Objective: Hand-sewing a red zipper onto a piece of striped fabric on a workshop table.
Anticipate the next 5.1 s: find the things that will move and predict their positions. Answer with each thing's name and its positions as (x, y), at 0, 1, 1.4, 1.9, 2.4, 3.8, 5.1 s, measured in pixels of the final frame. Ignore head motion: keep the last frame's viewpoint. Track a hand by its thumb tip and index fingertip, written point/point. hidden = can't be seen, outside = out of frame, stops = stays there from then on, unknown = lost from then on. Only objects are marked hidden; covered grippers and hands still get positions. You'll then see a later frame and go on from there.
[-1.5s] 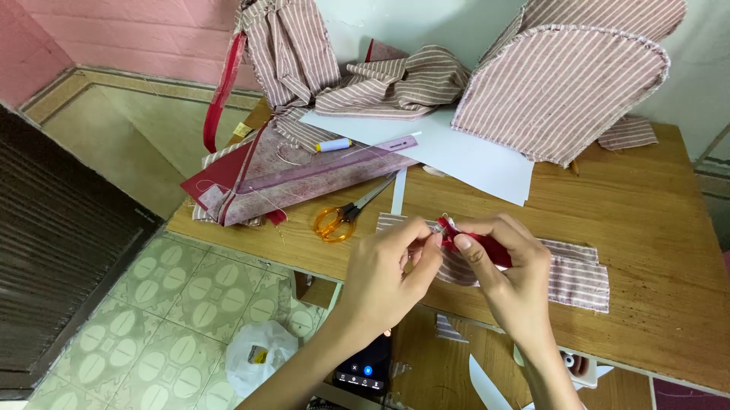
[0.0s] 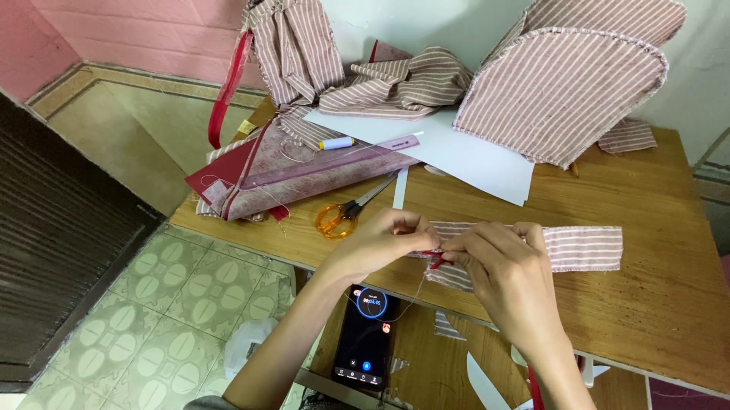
red zipper: (438, 261) (525, 317) (519, 318) (492, 284) (469, 289) stops
striped fabric strip: (547, 249) (558, 251) (548, 251) (498, 240) stops
sewing needle with white thread: (437, 251) (126, 133) (173, 141) (329, 122) (393, 281) (441, 235) (467, 259)
left hand: (439, 245)/(430, 254) (110, 123)/(114, 130) (176, 143)/(163, 152) (315, 128)/(336, 107) (380, 290)/(396, 291) (443, 234)/(448, 238) (422, 371)/(455, 348)
right hand: (463, 248)/(447, 248) (486, 255)/(471, 258) (481, 247)/(467, 236) (423, 216)/(421, 195) (497, 162)/(498, 187) (466, 227)/(465, 188) (472, 261)/(467, 264)

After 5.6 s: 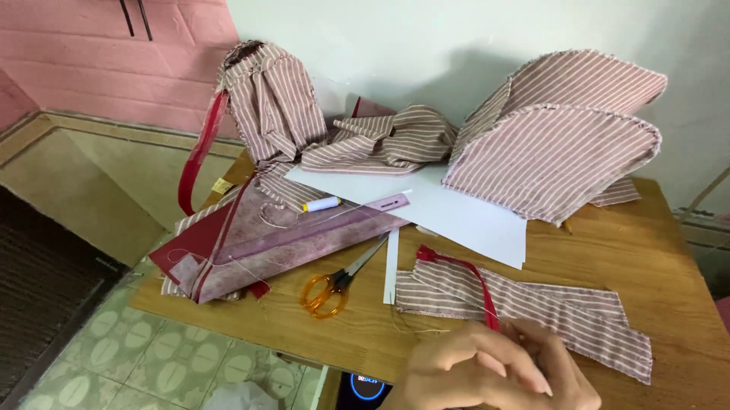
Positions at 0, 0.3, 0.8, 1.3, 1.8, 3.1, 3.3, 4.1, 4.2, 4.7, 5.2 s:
red zipper: (489, 307) (489, 307) (489, 307) (489, 307) (489, 307) (489, 307) (489, 307) (456, 314) (458, 315) (462, 306) (480, 322)
striped fabric strip: (536, 313) (536, 313) (536, 313) (536, 313) (536, 313) (536, 313) (536, 313) (536, 313) (536, 313) (534, 262) (537, 266)
sewing needle with white thread: (472, 290) (465, 285) (452, 276) (438, 252) (427, 243) (451, 265) (391, 242) (415, 212) (417, 208) (428, 194) (439, 188)
left hand: outside/(547, 409) (510, 369)/(513, 361) (429, 272)/(447, 255) (431, 261)/(435, 248) (427, 250)/(422, 245) (444, 290)/(475, 303) (385, 239)/(384, 224) (357, 189)/(356, 188) (412, 221)/(406, 210) (449, 224)/(432, 204) (463, 229)/(446, 220)
right hand: (486, 335)/(504, 329) (476, 323)/(476, 321) (466, 285)/(463, 285) (444, 254)/(442, 248) (437, 250)/(434, 248) (465, 255)/(460, 262) (567, 279)/(561, 278) (453, 231)/(456, 221) (456, 225)/(459, 218) (506, 210)/(506, 206) (476, 249)/(478, 236)

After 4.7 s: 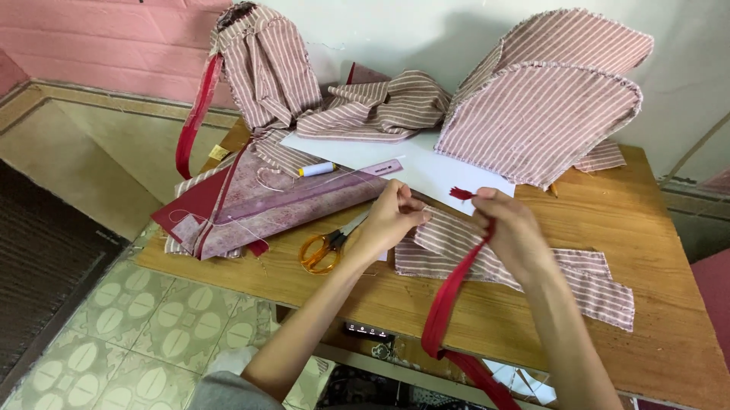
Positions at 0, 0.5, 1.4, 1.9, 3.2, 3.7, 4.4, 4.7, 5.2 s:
red zipper: (443, 305) (459, 325) (452, 322) (453, 330) (452, 331) (458, 334) (464, 336) stops
striped fabric strip: (508, 264) (509, 276) (517, 266) (500, 280) (505, 279) (508, 281) (527, 283) (535, 279) (546, 274)
sewing needle with white thread: (405, 191) (413, 186) (402, 198) (396, 203) hidden (410, 222) (442, 242) stops
left hand: (427, 220)/(410, 201) (440, 227)/(423, 219) (438, 240)/(407, 230) (437, 230)/(400, 225) (435, 232)/(399, 234) (432, 228)/(407, 233) (428, 253)/(435, 257) (427, 251)/(435, 257) (427, 259)/(435, 265)
right hand: (482, 203)/(482, 199) (454, 247)/(454, 233) (443, 235)/(445, 228) (450, 237)/(443, 230) (453, 244)/(447, 242) (448, 240)/(439, 245) (464, 239)/(459, 240) (463, 240)/(460, 239) (461, 247)/(458, 247)

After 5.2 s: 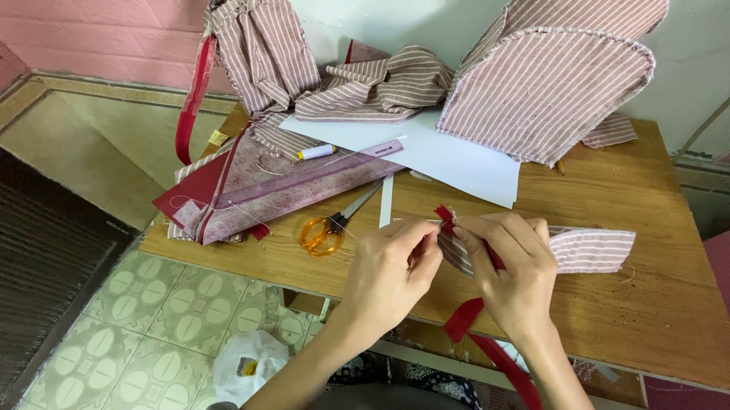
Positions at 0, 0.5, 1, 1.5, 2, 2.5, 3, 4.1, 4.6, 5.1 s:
striped fabric strip: (547, 251) (536, 256) (547, 250) (544, 244) (519, 245) (524, 249) (534, 243) (528, 250) (525, 249) (521, 247)
sewing needle with white thread: (441, 224) (450, 223) (442, 227) (440, 249) (327, 150) (194, 116) (474, 247) (464, 247) (458, 251) (453, 251)
left hand: (427, 239)/(436, 245) (432, 236)/(443, 237) (432, 238)/(441, 235) (449, 236)/(442, 242) (313, 146)/(322, 150) (190, 115)/(201, 112) (453, 253)/(466, 248) (454, 240)/(470, 238) (450, 246)/(464, 244) (441, 245)/(452, 246)
right hand: (463, 228)/(459, 228) (474, 219)/(467, 222) (458, 230)/(457, 229) (457, 236)/(458, 244) (466, 252)/(458, 253) (479, 252)/(472, 256) (494, 239)/(489, 245) (486, 248)/(481, 255) (479, 256)/(474, 260) (470, 258)/(465, 257)

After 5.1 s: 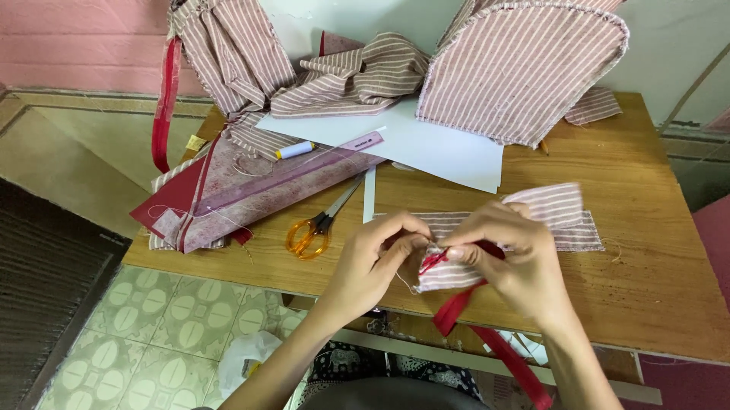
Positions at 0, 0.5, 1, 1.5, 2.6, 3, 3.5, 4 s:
red zipper: (453, 307) (450, 308) (460, 305) (458, 303) (455, 303) (457, 304) (461, 306) (473, 306)
striped fabric strip: (502, 233) (497, 228) (510, 218) (512, 214) (499, 221) (501, 222) (509, 221) (504, 212)
sewing needle with white thread: (433, 241) (443, 228) (253, 248) (305, 189) (418, 224) (435, 217) (439, 218) (435, 229)
left hand: (422, 237)/(432, 237) (430, 246)/(446, 236) (229, 219)/(240, 214) (299, 170)/(286, 148) (402, 219)/(414, 192) (422, 230)/(426, 224) (429, 226)/(432, 222) (436, 222)/(434, 224)
right hand: (452, 248)/(446, 247) (448, 234)/(444, 236) (474, 200)/(474, 198) (460, 207)/(459, 206) (453, 216)/(450, 217) (456, 214)/(453, 216) (455, 221)/(451, 220) (464, 221)/(451, 234)

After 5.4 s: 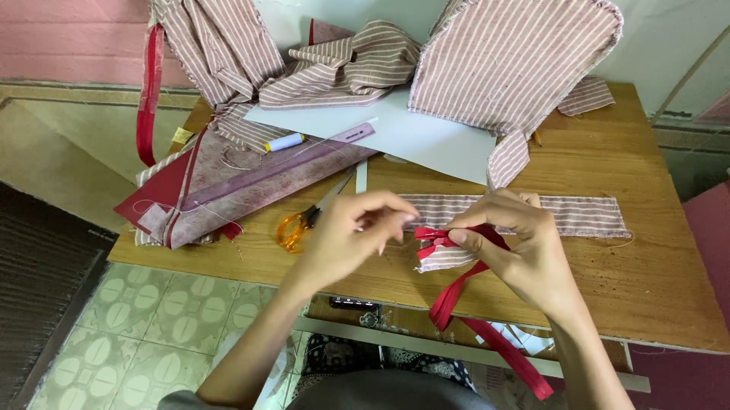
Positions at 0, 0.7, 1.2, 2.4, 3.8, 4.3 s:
red zipper: (447, 301) (447, 300) (446, 301) (460, 294) (484, 298) (471, 292)
striped fabric strip: (485, 222) (484, 222) (483, 224) (489, 202) (449, 210) (453, 225)
sewing needle with white thread: (411, 222) (419, 228) (427, 231) (147, 192) (363, 226) (358, 228)
left hand: (401, 219)/(411, 217) (416, 230)/(426, 226) (415, 234)/(430, 228) (129, 186)/(149, 186) (398, 224)/(398, 235) (388, 225)/(384, 221)
right hand: (449, 237)/(448, 231) (448, 236)/(444, 230) (445, 239)/(439, 235) (465, 192)/(464, 192) (435, 222)/(443, 222) (428, 229)/(445, 232)

